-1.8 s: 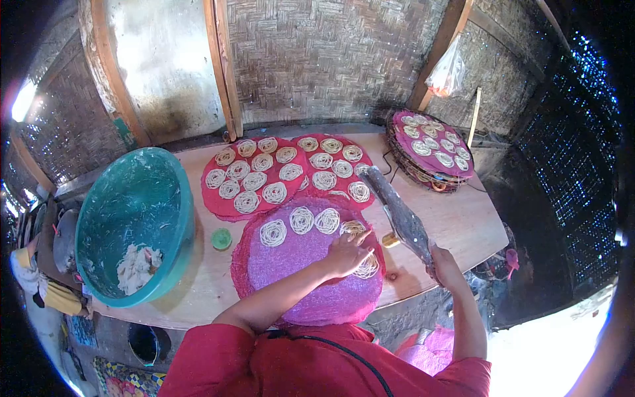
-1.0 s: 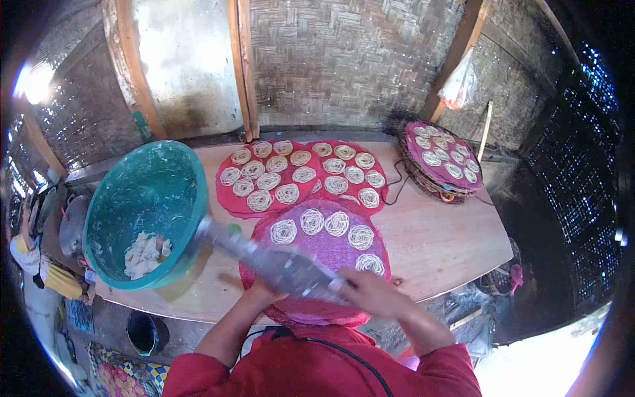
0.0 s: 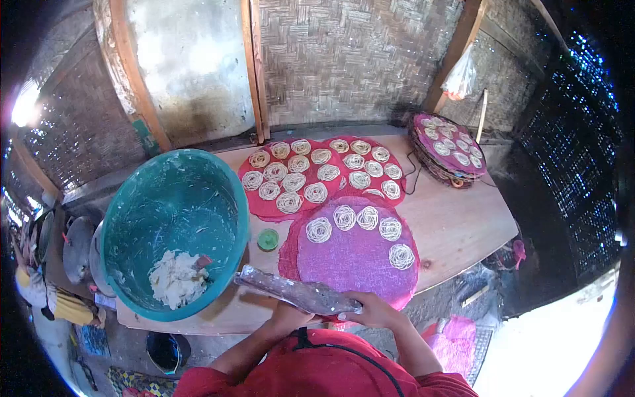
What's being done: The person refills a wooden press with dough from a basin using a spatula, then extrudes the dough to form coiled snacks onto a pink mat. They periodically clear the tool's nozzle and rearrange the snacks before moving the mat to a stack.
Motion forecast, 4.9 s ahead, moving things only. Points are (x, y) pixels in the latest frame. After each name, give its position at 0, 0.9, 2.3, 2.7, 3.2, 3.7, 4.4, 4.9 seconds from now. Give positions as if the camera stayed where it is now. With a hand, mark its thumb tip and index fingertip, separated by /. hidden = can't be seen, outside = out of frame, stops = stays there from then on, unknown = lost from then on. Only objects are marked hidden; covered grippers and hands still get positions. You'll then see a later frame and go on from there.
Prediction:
wooden press half with brass barrel: (298, 304) (262, 328) (96, 150) (78, 151) (93, 150) (137, 181) (148, 177) (131, 175)
wooden press half with plunger: (308, 295) (217, 309) (124, 186) (95, 182) (104, 184) (104, 194) (106, 209) (98, 215)
wooden-handled spatula: (201, 263) (201, 263) (180, 275) (158, 256) (172, 273) (204, 198) (144, 204) (135, 207)
left hand: (322, 303)/(321, 292) (266, 330)/(280, 321) (113, 151)/(106, 141) (92, 148)/(86, 139) (107, 151)/(101, 139) (144, 182)/(138, 166) (164, 175)/(158, 163) (144, 170)/(137, 159)
right hand: (340, 317)/(339, 296) (287, 284)/(293, 269) (185, 275)/(190, 271) (168, 253)/(172, 247) (178, 270)/(177, 268) (214, 222)/(230, 208) (186, 261)/(159, 213) (179, 236)/(152, 197)

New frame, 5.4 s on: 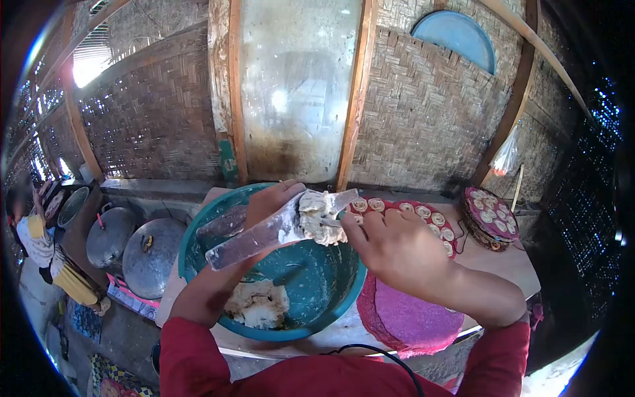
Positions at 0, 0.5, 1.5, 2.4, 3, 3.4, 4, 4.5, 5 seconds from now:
wooden press half with brass barrel: (303, 216) (287, 212) (255, 210) (232, 196) (132, 250) (318, 264) (471, 327) (486, 313) (475, 274)
wooden press half with plunger: (226, 222) (239, 230) (263, 243) (246, 229) (323, 340) (437, 337) (525, 307) (507, 302) (486, 262)
wooden-handled spatula: (332, 220) (360, 211) (295, 238) (286, 303) (321, 299) stops
left hand: (316, 215)/(306, 195) (310, 214)/(304, 196) (251, 210)/(264, 197) (246, 197)/(237, 175) (152, 265)/(169, 264) (343, 270)/(337, 250) (483, 343)/(484, 329) (498, 330)/(497, 317) (482, 216)/(440, 209)
right hand: (372, 236)/(369, 222) (417, 230)/(418, 218) (331, 271)/(315, 242) (303, 305)/(298, 300) (415, 332)/(350, 316) (467, 321)/(420, 332) (516, 346)/(536, 298) (524, 327)/(499, 326) (496, 287)/(483, 292)

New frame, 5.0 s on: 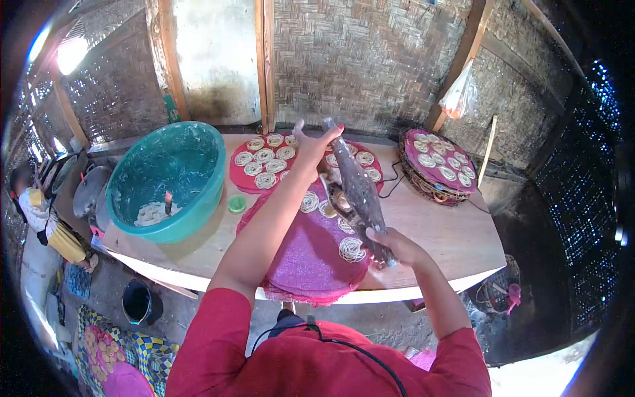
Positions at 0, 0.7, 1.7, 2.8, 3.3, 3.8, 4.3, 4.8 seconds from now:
wooden press half with brass barrel: (339, 203) (334, 206) (320, 208) (305, 198) (303, 202) (290, 210) (322, 214) (342, 249)
wooden press half with plunger: (360, 191) (345, 189) (331, 195) (311, 182) (309, 187) (295, 198) (345, 194) (351, 238)
left hand: (342, 127)/(301, 124) (321, 140)/(314, 145) (308, 154)/(303, 157) (276, 142)/(271, 145) (273, 149)/(269, 150) (264, 160)/(259, 159) (254, 128)/(295, 130) (290, 181)/(310, 190)
right hand: (370, 228)/(364, 236) (360, 211)/(356, 230) (344, 218)/(345, 231) (330, 195)/(335, 218) (329, 200)/(333, 222) (313, 210)/(318, 230) (386, 215)/(362, 244) (379, 246)/(378, 276)

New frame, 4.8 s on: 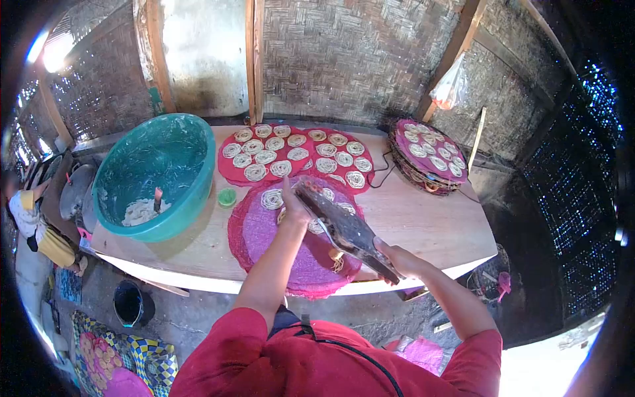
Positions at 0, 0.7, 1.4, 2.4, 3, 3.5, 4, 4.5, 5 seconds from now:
wooden press half with brass barrel: (339, 241) (337, 248) (323, 238) (304, 222) (303, 226) (307, 242) (345, 217) (334, 309) (266, 257)
wooden press half with plunger: (348, 229) (347, 235) (333, 226) (311, 210) (309, 216) (311, 232) (363, 201) (316, 303) (183, 167)
left hand: (283, 172)/(304, 181) (281, 174)/(296, 182) (264, 165)/(279, 176) (244, 159)/(254, 172) (243, 165)/(251, 178) (246, 186)/(255, 199) (246, 131)/(294, 127) (344, 330)/(349, 314) (261, 249)/(276, 233)
right hand: (377, 236)/(377, 267) (381, 243)/(380, 276) (364, 231)/(357, 260) (336, 214)/(346, 242) (332, 218)/(344, 245) (338, 233)/(352, 261) (408, 226)/(411, 238) (359, 264)/(359, 266) (181, 202)/(145, 150)

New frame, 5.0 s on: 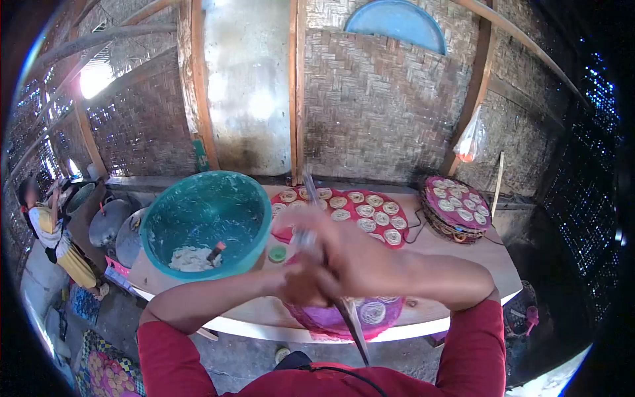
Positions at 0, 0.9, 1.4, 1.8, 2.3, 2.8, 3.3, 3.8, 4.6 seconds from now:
wooden press half with brass barrel: (337, 303) (205, 216) (217, 201) (215, 200) (176, 143) (175, 152) (189, 159) (201, 174) (207, 172)
wooden press half with plunger: (310, 238) (330, 199) (303, 169) (301, 170) (199, 154) (188, 166) (193, 181) (191, 190) (190, 204)
wooden-handled spatula: (215, 252) (215, 252) (215, 252) (215, 252) (209, 247) (210, 237) (210, 249) (225, 208) (215, 142)
left hand: (334, 296)/(345, 284) (216, 223)/(215, 202) (234, 197)/(238, 183) (233, 192)/(237, 179) (191, 153)/(185, 136) (186, 154)/(181, 142) (200, 161)/(195, 149) (207, 181)/(204, 165) (216, 174)/(211, 164)
right hand: (303, 262)/(278, 224) (380, 156)/(379, 160) (368, 159)/(369, 162) (366, 162)/(368, 165) (202, 236)/(209, 234) (222, 231)/(225, 231) (215, 246)/(216, 247) (244, 196)/(241, 194) (240, 152)/(238, 139)

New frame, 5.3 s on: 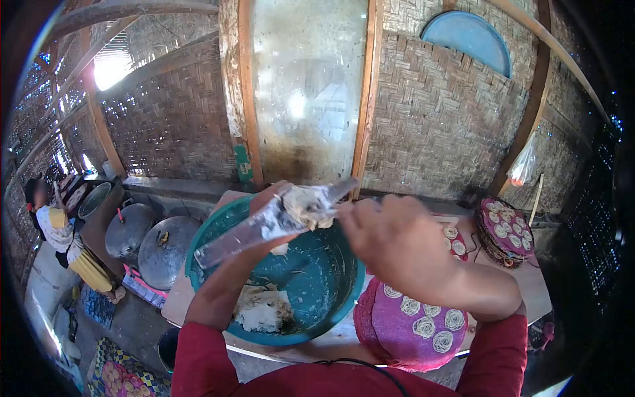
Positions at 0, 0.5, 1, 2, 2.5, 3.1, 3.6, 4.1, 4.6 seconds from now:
wooden press half with brass barrel: (293, 211) (287, 204) (275, 202) (221, 182) (145, 207) (380, 296) (447, 319) (480, 278) (414, 298)
wooden press half with plunger: (278, 249) (268, 242) (271, 242) (244, 223) (247, 248) (474, 290) (494, 295) (499, 273) (430, 287)
wooden-handled spatula: (332, 211) (335, 208) (342, 177) (291, 273) (299, 292) stops
left hand: (312, 217)/(299, 198) (305, 207)/(295, 198) (281, 190)/(281, 181) (225, 181)/(226, 172) (154, 192)/(163, 196) (382, 294)/(377, 274) (455, 335)/(458, 324) (485, 278)/(478, 240) (410, 232)/(402, 233)
right hand: (372, 228)/(372, 217) (379, 224)/(382, 216) (374, 227)/(364, 201) (336, 277)/(312, 267) (308, 253)/(300, 255) (494, 277)/(462, 274) (489, 328)/(507, 283) (500, 327)/(473, 316) (446, 307)/(433, 321)

